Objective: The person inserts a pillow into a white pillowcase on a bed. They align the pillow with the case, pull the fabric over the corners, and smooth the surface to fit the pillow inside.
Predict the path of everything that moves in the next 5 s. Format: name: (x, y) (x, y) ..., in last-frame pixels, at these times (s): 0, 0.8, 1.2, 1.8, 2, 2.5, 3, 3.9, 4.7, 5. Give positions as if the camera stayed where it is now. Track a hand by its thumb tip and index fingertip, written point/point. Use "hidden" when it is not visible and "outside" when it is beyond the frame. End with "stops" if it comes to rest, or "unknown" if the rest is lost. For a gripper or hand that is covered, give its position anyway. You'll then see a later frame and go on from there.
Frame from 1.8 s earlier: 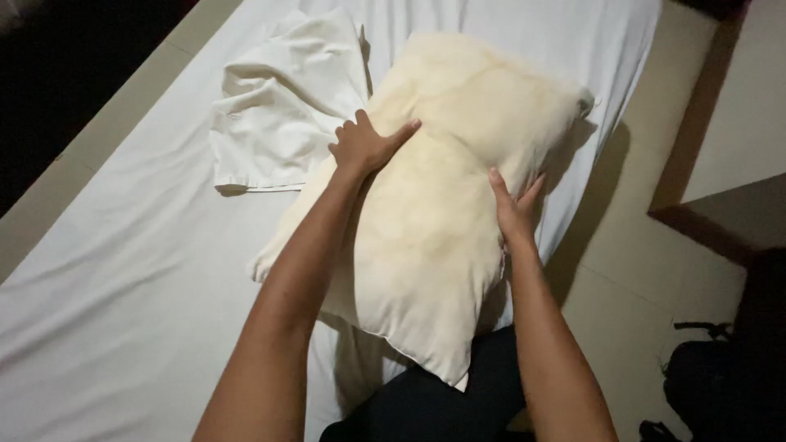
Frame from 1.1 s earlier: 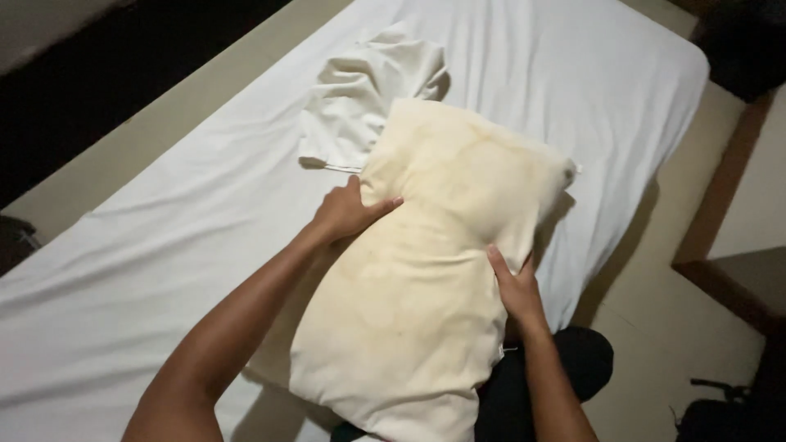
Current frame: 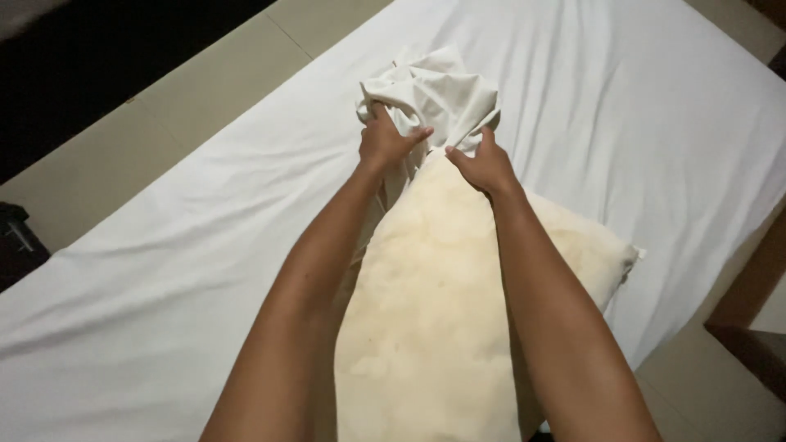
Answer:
white pillowcase: (430, 101) (485, 80) (591, 46) (548, 124) (544, 125) (551, 134) (559, 130) (573, 137) (564, 122) (583, 125)
left hand: (432, 131)/(380, 109) (469, 97)/(486, 84) outside/(584, 9) (504, 166)/(505, 149) (492, 165)/(489, 154) (529, 203)/(528, 186) (627, 237)/(633, 232) (628, 232)/(634, 227) (562, 189)/(568, 177) (558, 192)/(568, 183)
right hand: (443, 149)/(479, 129) (474, 148)/(495, 140) (611, 106)/(605, 112) (594, 239)/(601, 229) (593, 242)/(593, 242) (651, 231)/(638, 221) (668, 235)/(678, 227) (656, 255)/(662, 244) (646, 280)/(654, 271) (631, 285)/(639, 279)

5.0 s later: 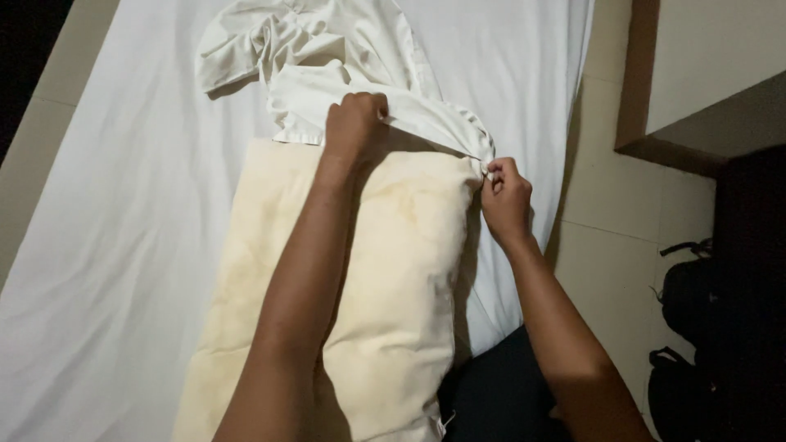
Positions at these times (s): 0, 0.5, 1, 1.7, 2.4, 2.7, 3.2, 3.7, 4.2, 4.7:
cream pillow: (350, 289) (350, 289) (350, 289) (328, 292) (332, 296) (327, 300) (349, 303) stops
white pillowcase: (338, 71) (350, 84) (325, 87) (336, 89) (314, 92) (307, 93) (320, 98) (340, 96) stops
left hand: (383, 136)/(387, 123) (317, 142)/(319, 124) (271, 143)/(255, 135) (272, 147)/(266, 140) (258, 158)/(257, 161) (253, 176)/(239, 185) (262, 187)/(255, 186) (275, 168)/(269, 168) (266, 191)/(262, 201) (251, 158)/(249, 153)
right hand: (490, 181)/(491, 173) (476, 191)/(474, 178) (399, 179)/(389, 163) (260, 182)/(293, 155) (297, 160)/(313, 159) (314, 157)/(336, 170) (444, 149)/(442, 156) (479, 196)/(480, 196) (471, 219)/(468, 217) (507, 177)/(506, 145)

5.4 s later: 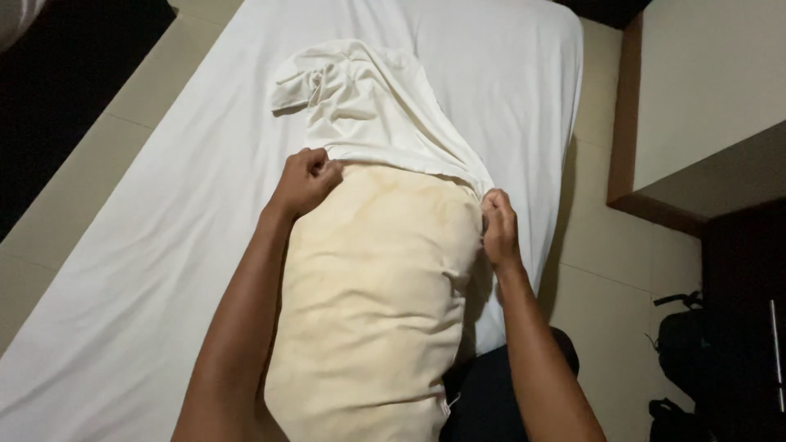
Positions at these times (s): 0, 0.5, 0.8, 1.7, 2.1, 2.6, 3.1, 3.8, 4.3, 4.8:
white pillowcase: (371, 113) (362, 116) (383, 136) (397, 143) (392, 143) (395, 134) (404, 135) (397, 138) (404, 140) (414, 146)
left hand: (340, 173)/(325, 180) (354, 186)/(332, 181) (340, 201)/(317, 212) (317, 166)/(308, 163) (313, 176)/(307, 171) (292, 203)/(282, 210) (381, 199)/(375, 175) (471, 222)/(489, 199) (468, 228)/(487, 208) (452, 227)/(479, 199)
right hand: (486, 202)/(483, 215) (461, 210)/(478, 193) (494, 220)/(503, 230) (495, 223)/(497, 212) (496, 212)/(491, 218) (478, 255)/(474, 254) (483, 252)/(490, 250) (483, 257)/(484, 259) (485, 270)/(484, 260) (474, 261)/(469, 271)

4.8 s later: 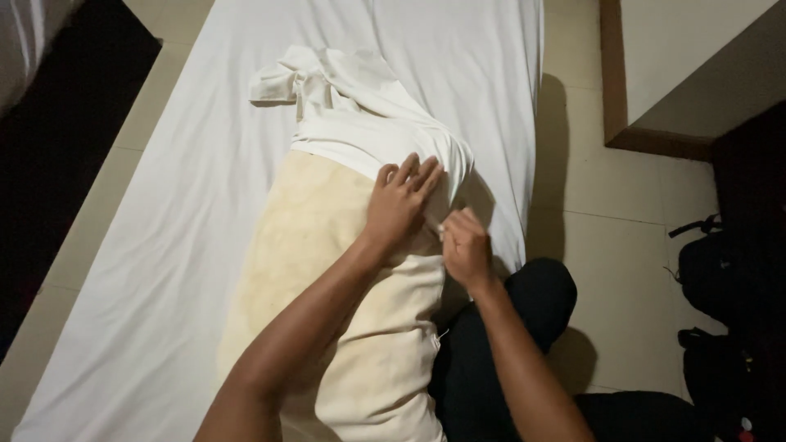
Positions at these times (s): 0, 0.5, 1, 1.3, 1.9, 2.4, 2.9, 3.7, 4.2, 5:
cream pillow: (344, 270) (342, 271) (342, 274) (343, 272) (347, 274) (346, 279) (346, 277) (347, 266) (393, 245) (363, 242)
white pillowcase: (371, 123) (377, 126) (381, 138) (385, 136) (377, 144) (377, 153) (375, 146) (366, 128) (386, 100) (380, 105)
left hand: (423, 199)/(444, 166) (422, 199)/(430, 180) (386, 185)/(398, 154) (387, 209)/(396, 185) (330, 170)/(337, 151) (322, 224)/(324, 187) (300, 164)/(306, 166) (291, 157)/(285, 136) (344, 124)/(324, 128) (330, 163)/(326, 133)
right hand: (448, 228)/(445, 238) (431, 215)/(433, 205) (414, 240)/(427, 247) (400, 223)/(403, 193) (402, 240)/(393, 234) (343, 218)/(334, 192) (352, 199)/(349, 188) (400, 184)/(433, 145) (452, 137)/(458, 117) (316, 135)/(324, 137)

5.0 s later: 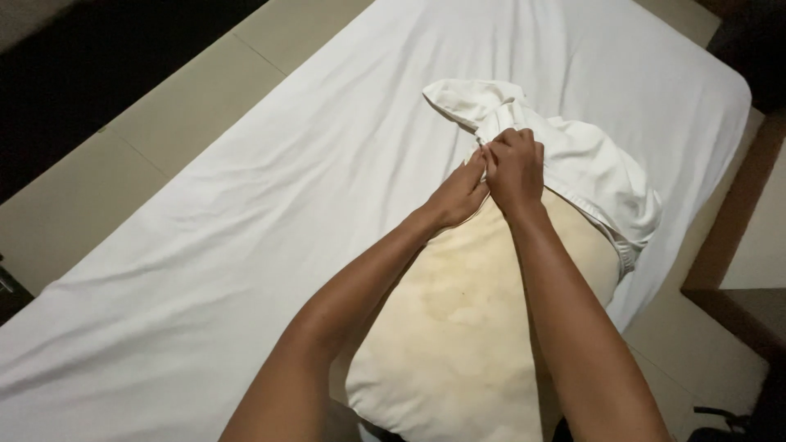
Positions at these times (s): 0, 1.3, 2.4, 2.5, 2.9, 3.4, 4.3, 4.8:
cream pillow: (485, 276) (488, 278) (488, 282) (488, 282) (482, 270) (488, 272) (500, 283) (470, 281)
white pillowcase: (565, 160) (549, 157) (568, 169) (568, 168) (562, 162) (538, 161) (585, 180) (563, 186)
left hand: (490, 187)/(496, 155) (477, 175)/(469, 171) (495, 168)/(506, 152) (533, 195)/(558, 172) (586, 249)/(594, 245) (578, 267)/(590, 259) (541, 221)/(550, 210) (486, 228)/(466, 185)
right hand: (484, 151)/(489, 157) (514, 196)/(521, 181) (567, 247)/(572, 254) (565, 247)/(576, 253) (608, 246)/(615, 244) (572, 275)/(587, 254) (544, 225)/(543, 216) (493, 195)/(492, 176)

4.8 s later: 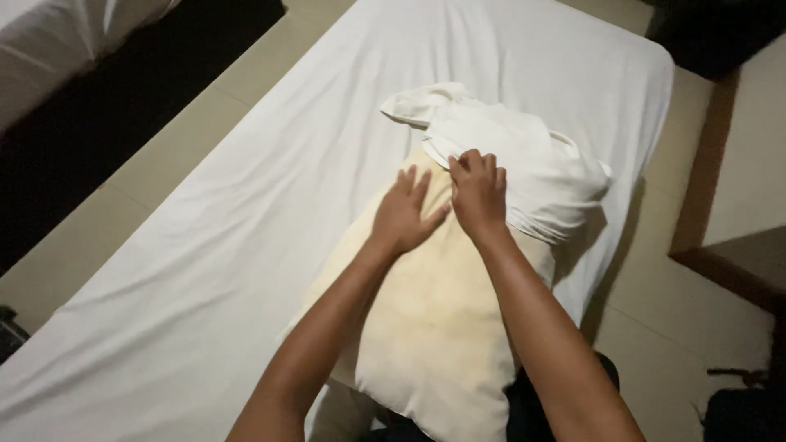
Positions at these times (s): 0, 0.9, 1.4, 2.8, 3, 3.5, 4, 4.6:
cream pillow: (442, 264) (441, 267) (450, 271) (532, 246) (531, 241) (505, 206) (497, 195) (505, 202)
white pillowcase: (516, 162) (508, 164) (512, 158) (597, 93) (606, 92) (590, 61) (575, 53) (595, 73)
left hand: (448, 211)/(427, 175) (465, 241)/(452, 241) (468, 223)/(448, 183) (511, 161)/(498, 131) (551, 166)/(548, 117) (575, 88)/(579, 77) (550, 75)/(556, 64) (576, 128)/(604, 116)
right hand: (453, 181)/(450, 164) (416, 189)/(419, 193) (485, 217)/(489, 193) (587, 182)/(619, 145) (570, 188)/(603, 155) (544, 178)/(557, 149) (525, 173)/(539, 150) (516, 186)/(514, 200)

